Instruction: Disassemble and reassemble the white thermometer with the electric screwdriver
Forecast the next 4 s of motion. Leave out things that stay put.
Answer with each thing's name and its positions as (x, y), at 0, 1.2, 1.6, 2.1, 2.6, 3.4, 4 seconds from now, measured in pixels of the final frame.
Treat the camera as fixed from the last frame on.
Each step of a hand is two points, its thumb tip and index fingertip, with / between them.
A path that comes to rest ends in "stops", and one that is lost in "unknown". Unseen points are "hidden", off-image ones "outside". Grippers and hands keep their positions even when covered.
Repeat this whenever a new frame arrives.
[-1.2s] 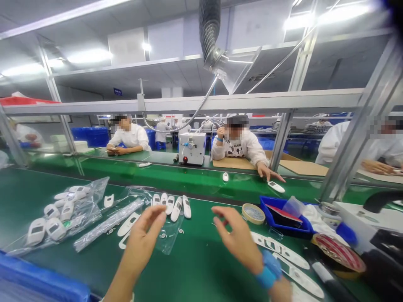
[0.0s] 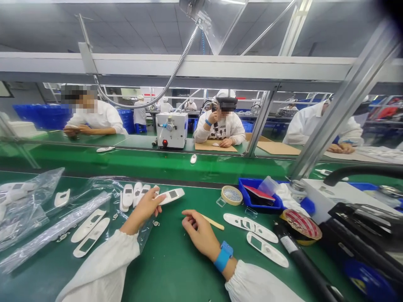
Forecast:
white thermometer body: (170, 196) (186, 236) (185, 233) (186, 224) stops
small white probe cap: (181, 192) (196, 214) (195, 213) (194, 212) stops
left hand: (166, 195)/(162, 189) (189, 224)/(199, 234) (188, 222)/(196, 234) (192, 228)/(193, 228) (189, 229)/(193, 219) (188, 232)/(187, 215) (193, 235)/(190, 220)
right hand: (185, 220)/(182, 213) (198, 209)/(201, 224) (200, 208)/(200, 225) (198, 209)/(197, 223) (197, 210)/(194, 221) (194, 214)/(188, 207) (193, 214)/(188, 209)

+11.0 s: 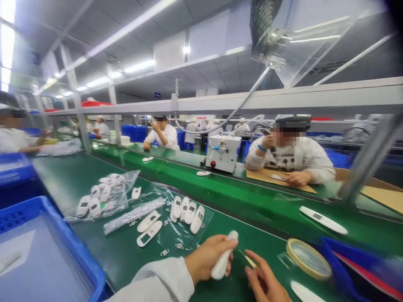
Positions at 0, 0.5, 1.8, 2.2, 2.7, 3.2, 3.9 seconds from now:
white thermometer body: (224, 256) (223, 247) (235, 257) (237, 253) (229, 246) (220, 237) (218, 235)
yellow-handled pry tool: (251, 262) (250, 240) (274, 257) (273, 258) (266, 260) (254, 251) (243, 252)
small white probe cap: (233, 237) (226, 229) (242, 236) (243, 236) (230, 226) (220, 219) (217, 218)
silver coin battery: hidden (224, 243) hidden hidden (249, 249) stops
left hand: (236, 240)/(233, 244) (226, 228)/(234, 240) (247, 242)/(246, 256) (251, 244)/(249, 253) (235, 231)/(238, 237) (224, 224)/(228, 228) (224, 225)/(228, 227)
right hand: (245, 267)/(243, 253) (249, 254)/(252, 259) (247, 259)/(246, 265) (244, 255)/(247, 264) (241, 260)/(242, 263) (247, 255)/(244, 250) (237, 256)/(237, 256)

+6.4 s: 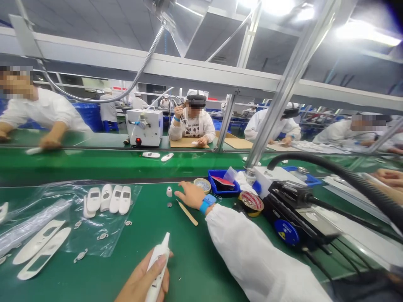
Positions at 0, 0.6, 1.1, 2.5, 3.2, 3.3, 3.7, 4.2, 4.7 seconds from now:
white thermometer body: (158, 270) (177, 232) (177, 232) (175, 234) (175, 233) stops
black electric screwdriver: (259, 235) (259, 235) (266, 246) (226, 217) (229, 216) (237, 218) (243, 218) (230, 224) (221, 233)
left hand: (166, 252)/(168, 258) (188, 217)/(188, 223) (181, 214)/(187, 219) (172, 213)/(184, 220) (173, 212)/(184, 218) (175, 214)/(182, 219) (185, 228)/(182, 221) (192, 231)/(185, 228) (190, 229)/(183, 231)
right hand: (176, 192)/(179, 186) (226, 222)/(221, 208) (270, 234)/(248, 234) (243, 225)/(210, 201) (252, 227)/(214, 202) (263, 229)/(220, 199) (276, 228)/(230, 197) (254, 238)/(214, 202) (247, 252)/(203, 221)

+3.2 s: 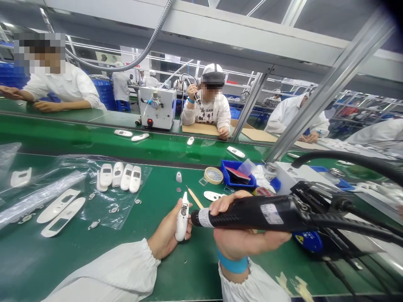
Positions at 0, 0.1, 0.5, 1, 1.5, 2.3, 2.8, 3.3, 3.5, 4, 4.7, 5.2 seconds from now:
white thermometer body: (183, 218) (182, 216) (181, 217) (185, 217) (184, 216) (184, 219) (207, 174) (196, 187) (179, 202) (179, 222) (179, 212) (177, 201)
black electric screwdriver: (252, 214) (263, 218) (271, 219) (256, 224) (247, 236) (299, 247) (402, 280) (313, 261) (291, 249) (271, 236) stops
white thermometer shell cover: hidden hidden hidden hidden hidden hidden hidden hidden hidden hidden (178, 211) (176, 199)
left hand: (182, 198)/(193, 205) (184, 200)/(191, 206) (194, 215)/(190, 207) (202, 220)/(194, 216) (199, 218)/(192, 218) (199, 221)/(195, 211) (222, 184)/(215, 177) (210, 183)/(204, 184) (193, 198)/(187, 197) (174, 226)/(182, 221) (152, 191)/(152, 187) (156, 199)/(159, 187)
right hand: (293, 236)/(237, 196) (309, 243)/(247, 195) (329, 244)/(260, 194) (299, 253)/(239, 198) (292, 272)/(225, 218) outside/(276, 214) outside/(380, 235) (306, 258)/(299, 254) (296, 258)/(282, 249) (219, 244)/(211, 223) (189, 213)/(192, 214) (183, 209)/(188, 214)

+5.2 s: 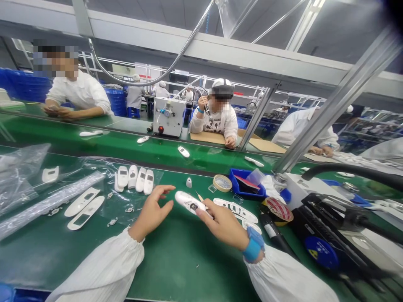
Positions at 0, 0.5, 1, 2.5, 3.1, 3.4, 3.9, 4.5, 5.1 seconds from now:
white thermometer body: (191, 204) (189, 211) (190, 211) (186, 208) (186, 208) (183, 209) (187, 210) (190, 217) (193, 209)
white thermometer shell cover: (190, 202) (188, 211) (189, 211) (187, 207) (186, 207) (171, 192) (170, 183) (173, 185) (173, 185)
left hand: (173, 201)/(175, 189) (192, 216)/(194, 212) (191, 221)/(194, 212) (187, 212)/(190, 202) (188, 211)/(191, 200) (177, 194)/(174, 187) (176, 184)/(169, 172) (201, 208)/(199, 216) (201, 211)/(199, 217)
right hand: (198, 211)/(202, 217) (190, 198)/(190, 203) (191, 213)/(188, 198) (197, 197)/(189, 197) (196, 198)/(187, 198) (196, 196)/(189, 197) (200, 195)/(193, 196) (199, 197)/(194, 201) (203, 198)/(198, 201)

